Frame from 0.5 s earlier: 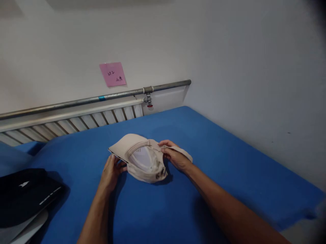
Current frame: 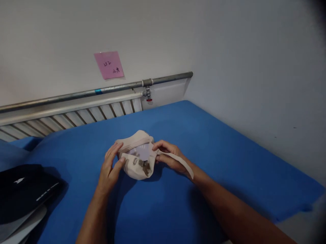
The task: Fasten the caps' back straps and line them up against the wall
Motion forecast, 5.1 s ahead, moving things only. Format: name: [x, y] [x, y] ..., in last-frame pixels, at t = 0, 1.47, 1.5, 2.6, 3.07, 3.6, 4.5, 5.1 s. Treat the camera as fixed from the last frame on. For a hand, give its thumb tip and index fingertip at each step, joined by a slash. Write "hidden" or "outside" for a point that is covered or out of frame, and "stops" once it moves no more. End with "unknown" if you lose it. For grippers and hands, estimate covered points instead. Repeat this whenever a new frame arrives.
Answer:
beige baseball cap: [138, 155] [135, 159] [135, 161] [136, 175] [136, 175] [136, 172] stops
left hand: [123, 158]/[123, 145] [130, 164]/[133, 154] [130, 164]/[133, 154] [125, 165]/[125, 162] [127, 162]/[127, 162] [126, 164]/[127, 163] [121, 164]/[123, 164] [122, 160]/[123, 162]
right hand: [157, 158]/[154, 151] [143, 146]/[142, 145] [143, 146]/[142, 145] [138, 155]/[137, 151] [139, 153]/[138, 150] [141, 153]/[136, 144] [135, 152]/[132, 152] [132, 148]/[133, 150]

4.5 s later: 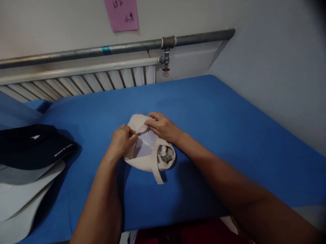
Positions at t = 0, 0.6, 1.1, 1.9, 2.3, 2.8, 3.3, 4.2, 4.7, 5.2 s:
beige baseball cap: [148, 144] [148, 145] [147, 145] [149, 145] [147, 145] [147, 145] [146, 145] [146, 147] [146, 145] [144, 135]
left hand: [133, 135]/[134, 136] [133, 132]/[134, 134] [134, 132]/[134, 134] [137, 131]/[138, 131] [136, 131]/[136, 133] [139, 133]/[136, 133] [136, 133]/[135, 134] [137, 137]/[135, 134] [118, 122]/[115, 121] [134, 133]/[133, 131]
right hand: [149, 125]/[145, 125] [145, 121]/[145, 123] [147, 119]/[147, 122] [148, 122]/[148, 125] [145, 125]/[145, 126] [145, 123]/[146, 126] [145, 124]/[146, 127] [153, 129]/[144, 126] [151, 126]/[146, 124] [155, 119]/[156, 107]

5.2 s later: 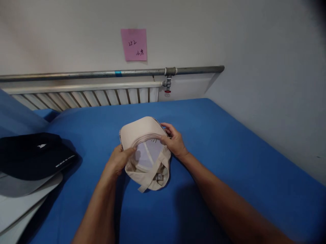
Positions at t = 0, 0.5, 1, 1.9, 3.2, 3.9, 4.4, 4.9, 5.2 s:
left hand: [137, 148]/[136, 146] [138, 150]/[139, 147] [129, 139]/[129, 140] [148, 172]/[147, 172] [134, 153]/[136, 150] [135, 150]/[134, 151] [138, 152]/[137, 153] [137, 153]/[137, 152] [140, 160]/[138, 159]
right hand: [158, 136]/[159, 125] [162, 137]/[163, 134] [152, 183]/[151, 175] [164, 184]/[163, 182] [151, 148]/[151, 151] [145, 151]/[145, 152] [145, 153]/[145, 155] [147, 156]/[146, 151] [145, 159]/[145, 154]

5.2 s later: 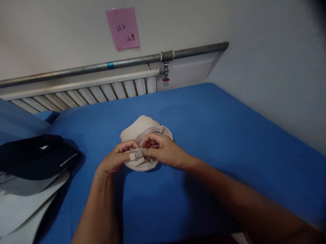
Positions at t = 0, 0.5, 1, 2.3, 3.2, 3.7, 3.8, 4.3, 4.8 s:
left hand: [139, 154]/[137, 153] [140, 154]/[139, 156] [141, 152]/[139, 156] [142, 157]/[144, 159] [145, 157]/[145, 159] [145, 158]/[148, 153] [144, 157]/[146, 149] [144, 154]/[146, 143] [145, 153]/[146, 142]
right hand: [143, 153]/[143, 147] [146, 154]/[142, 148] [146, 156]/[143, 151] [148, 158]/[151, 158] [146, 160]/[142, 160] [151, 149]/[151, 152] [151, 151]/[151, 152] [150, 153]/[153, 155] [151, 154]/[154, 156]

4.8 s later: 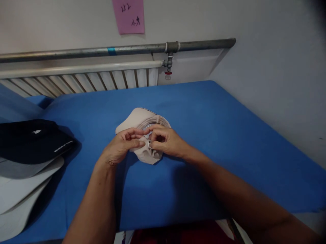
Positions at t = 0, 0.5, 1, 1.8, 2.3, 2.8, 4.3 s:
left hand: [146, 143]/[146, 132] [146, 141]/[145, 133] [146, 142]/[143, 136] [143, 139]/[145, 134] [147, 146]/[144, 139] [147, 146]/[146, 139] [150, 154]/[153, 152]
right hand: [152, 144]/[154, 145] [148, 140]/[153, 140] [150, 144]/[152, 143] [152, 142]/[151, 137] [152, 145]/[150, 140] [151, 146]/[149, 141] [157, 145]/[155, 140]

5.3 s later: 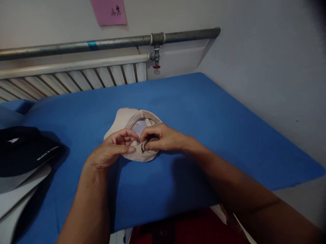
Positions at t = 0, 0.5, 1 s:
left hand: [136, 150]/[137, 137] [135, 145]/[136, 142] [139, 145]/[138, 150]
right hand: [147, 147]/[141, 145] [145, 144]/[142, 143] [149, 140]/[146, 134]

